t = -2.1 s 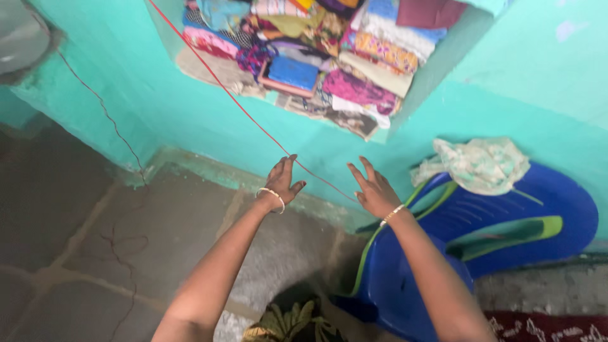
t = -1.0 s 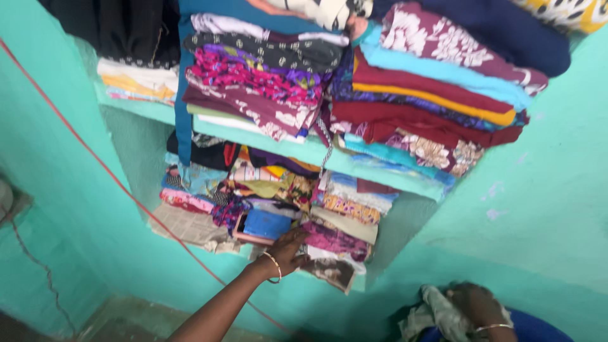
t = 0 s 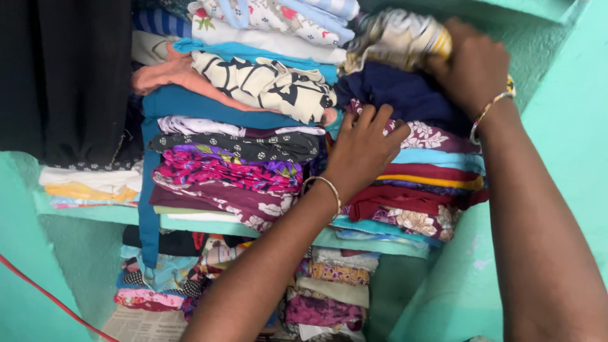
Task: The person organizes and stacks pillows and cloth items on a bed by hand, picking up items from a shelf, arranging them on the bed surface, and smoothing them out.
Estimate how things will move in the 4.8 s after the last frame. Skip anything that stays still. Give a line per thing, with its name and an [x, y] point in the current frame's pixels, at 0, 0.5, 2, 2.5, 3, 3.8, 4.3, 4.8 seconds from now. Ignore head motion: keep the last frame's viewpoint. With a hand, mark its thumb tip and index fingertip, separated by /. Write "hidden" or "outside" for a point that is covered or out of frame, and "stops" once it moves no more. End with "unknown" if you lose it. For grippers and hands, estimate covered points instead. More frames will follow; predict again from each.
yellow and white patterned folded cloth: [423, 43] [444, 63] [403, 77] [403, 77] [403, 77] hidden hidden hidden
left hand: [396, 147]/[401, 132] [392, 151]/[403, 129] [268, 67]/[257, 34] [288, 74]/[274, 33] [256, 105]/[247, 73] [272, 204]/[278, 173] [280, 310]/[296, 296] [304, 300]/[316, 279]
right hand: [426, 59]/[448, 39] [432, 136]/[431, 60] [339, 56]/[344, 24] [289, 27]/[293, 24] [265, 147]/[258, 110] [282, 220]/[263, 192] [324, 304]/[316, 294] [351, 276]/[347, 257]

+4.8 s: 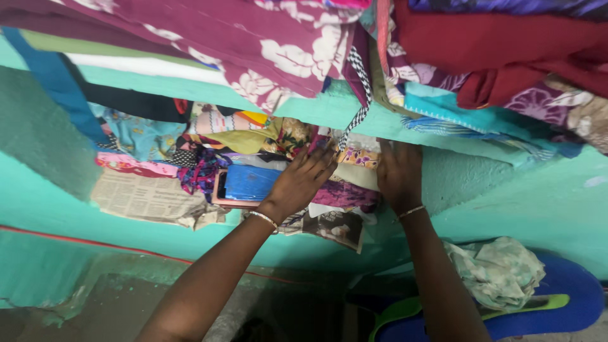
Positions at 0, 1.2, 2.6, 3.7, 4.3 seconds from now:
left hand: [318, 181]/[335, 159] [361, 139]/[367, 130] [239, 108]/[242, 104] [220, 121]/[230, 108] [219, 120]/[223, 103]
right hand: [383, 161]/[383, 137] [385, 110]/[388, 94] [264, 69]/[268, 50] [269, 72]/[273, 55] [276, 68]/[280, 53]

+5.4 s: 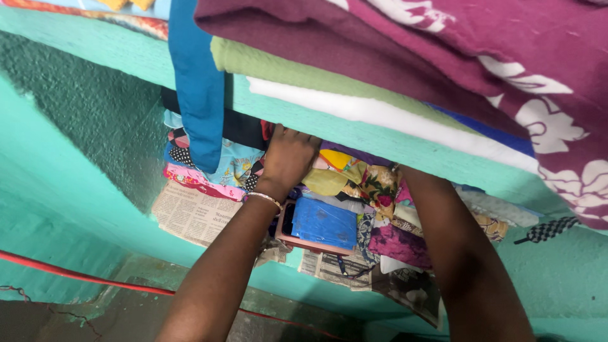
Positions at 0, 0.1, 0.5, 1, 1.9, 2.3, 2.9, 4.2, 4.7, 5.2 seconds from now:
left hand: [311, 149]/[313, 139] [312, 149]/[315, 140] [312, 149]/[317, 136] [300, 150]/[310, 132] [305, 246]/[286, 211] [298, 249]/[281, 212] [370, 302]/[398, 263] outside outside unknown
right hand: [381, 101]/[386, 88] [375, 104]/[380, 90] [356, 102]/[360, 89] [343, 125]/[345, 112] [335, 249]/[355, 220] [338, 253]/[351, 224] [403, 324]/[403, 290] outside unknown

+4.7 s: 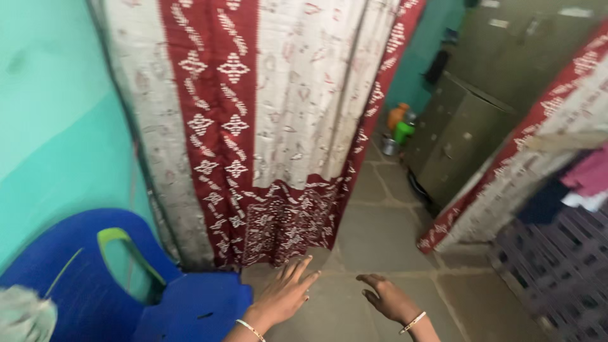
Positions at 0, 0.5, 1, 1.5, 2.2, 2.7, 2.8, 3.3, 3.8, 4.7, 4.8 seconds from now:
bunch of pink, white and navy clothes: [584, 182] [584, 182] [584, 182] [584, 182] [584, 182] [584, 182] [584, 182] [584, 182] [584, 182] [604, 182] [606, 183]
left hand: [307, 298]/[317, 272] [359, 297]/[374, 262] [446, 277]/[463, 251] [512, 251]/[532, 228] [556, 215]/[580, 199] outside outside outside outside outside outside
right hand: [364, 293]/[359, 278] [420, 307]/[430, 276] [489, 306]/[499, 281] [547, 278]/[560, 256] [584, 236]/[599, 221] outside outside outside outside outside outside

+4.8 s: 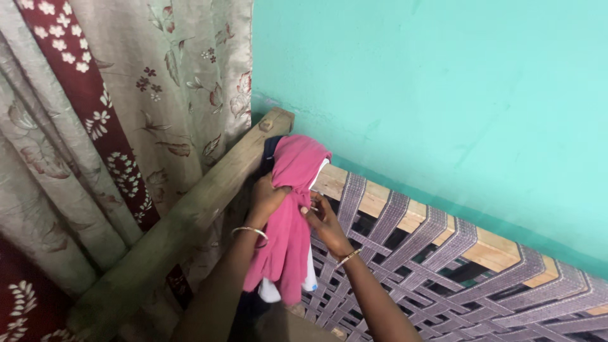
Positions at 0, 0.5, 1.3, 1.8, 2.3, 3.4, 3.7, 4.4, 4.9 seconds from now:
bunch of pink, white and navy clothes: [289, 207] [279, 168] [267, 172] [287, 170] [287, 170] [287, 170] [287, 170] hidden hidden
wooden cot with woven purple straps: [437, 285] [437, 285] [437, 285] [437, 285] [437, 285] [429, 293] [430, 305] [440, 302] [456, 302]
left hand: [290, 186]/[282, 173] [274, 107]/[264, 94] [306, 159]/[302, 128] [441, 250]/[456, 211] [423, 252]/[438, 214] [386, 221]/[401, 199] [381, 221]/[394, 200] [373, 223]/[377, 204] [505, 311]/[528, 279]
right hand: [303, 210]/[306, 193] [347, 200]/[348, 181] [394, 216]/[391, 204] [539, 288]/[566, 283] [457, 260]/[468, 218] [468, 243]/[469, 219] [466, 247]/[467, 221] [484, 263]/[479, 233] outside/[592, 341]

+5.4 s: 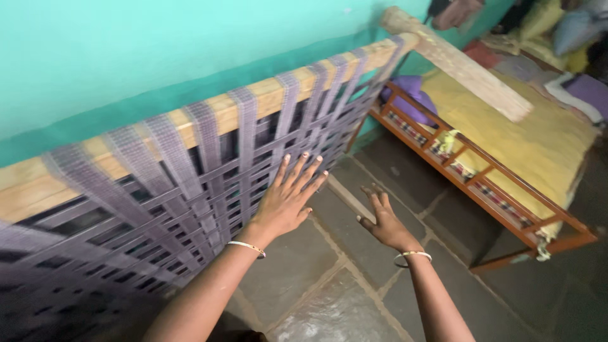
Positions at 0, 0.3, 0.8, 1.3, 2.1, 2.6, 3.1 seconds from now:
left hand: [311, 211]/[325, 171] [367, 203]/[390, 171] [431, 157]/[455, 131] [484, 128]/[506, 101] [527, 100]/[502, 102] [499, 53]/[502, 26] [519, 5]/outside
right hand: [358, 220]/[362, 187] [404, 202]/[410, 179] [455, 154]/[461, 135] [508, 126]/[523, 105] [516, 111]/[506, 98] [535, 49]/[532, 33] [562, 15]/outside

